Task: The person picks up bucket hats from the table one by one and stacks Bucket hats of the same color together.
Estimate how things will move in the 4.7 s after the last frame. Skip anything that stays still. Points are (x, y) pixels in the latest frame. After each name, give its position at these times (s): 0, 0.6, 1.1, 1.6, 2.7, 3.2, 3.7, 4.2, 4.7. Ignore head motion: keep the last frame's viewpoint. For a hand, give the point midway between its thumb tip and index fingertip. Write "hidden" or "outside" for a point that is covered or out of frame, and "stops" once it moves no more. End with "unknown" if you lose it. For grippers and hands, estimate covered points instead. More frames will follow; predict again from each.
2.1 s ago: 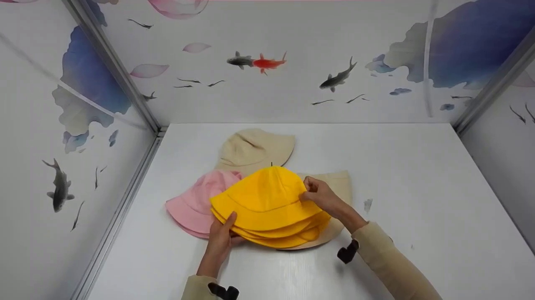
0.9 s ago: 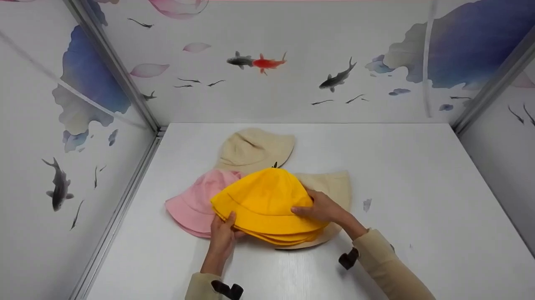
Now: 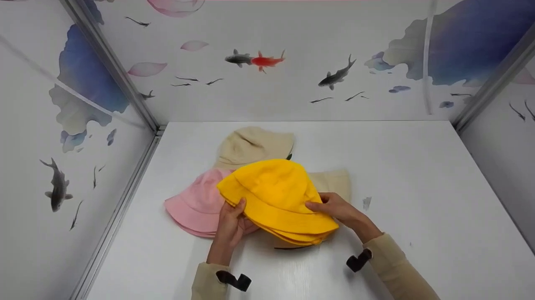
stack of yellow bucket hats: (277, 201) (286, 205) (301, 195) (312, 178) (350, 157) (352, 157) stops
beige bucket hat: (331, 185) (331, 185) (331, 185) (331, 185) (310, 211) (307, 206) (307, 205) (311, 212) (303, 208)
left hand: (248, 192) (252, 197) (262, 206) (274, 212) (295, 232) (288, 220) (286, 209) (293, 203) (279, 192)
right hand: (309, 202) (316, 206) (333, 192) (342, 177) (373, 161) (385, 166) (358, 168) (328, 189) (333, 205)

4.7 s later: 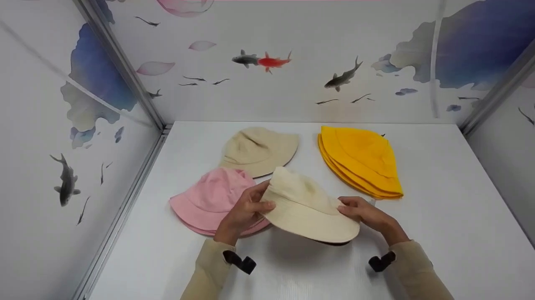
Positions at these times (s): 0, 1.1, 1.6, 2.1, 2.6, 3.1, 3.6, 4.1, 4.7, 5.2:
beige bucket hat: (308, 208) (319, 203) (323, 210) stops
beige bucket hat: (259, 151) (259, 151) (259, 151) (259, 151) (259, 151) (260, 151) (256, 148) (257, 138) (251, 134) (276, 141)
left hand: (284, 192) (276, 200) (262, 186) (237, 159) (231, 166) (232, 167) (229, 159) (235, 140) (245, 126) (266, 131)
right hand: (337, 207) (364, 195) (368, 198) (369, 200) (370, 202) stops

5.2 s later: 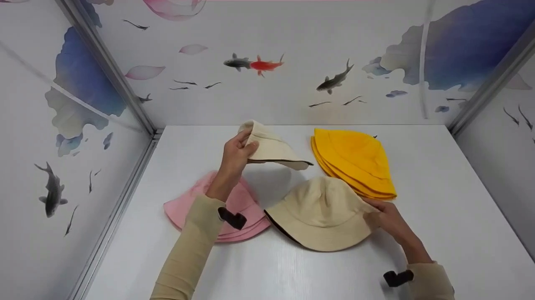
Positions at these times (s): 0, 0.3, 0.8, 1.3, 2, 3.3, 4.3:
beige bucket hat: (321, 213) (321, 213) (320, 215) (322, 222) (313, 232) hidden hidden
beige bucket hat: (272, 146) (283, 144) (312, 159) (336, 179) (346, 206) (326, 213) (325, 210)
left hand: (260, 135) (270, 134) (298, 144) (321, 161) (323, 183) (282, 205) (287, 193)
right hand: (366, 205) (366, 206) (365, 201) (378, 196) (378, 198) (367, 200) (368, 206)

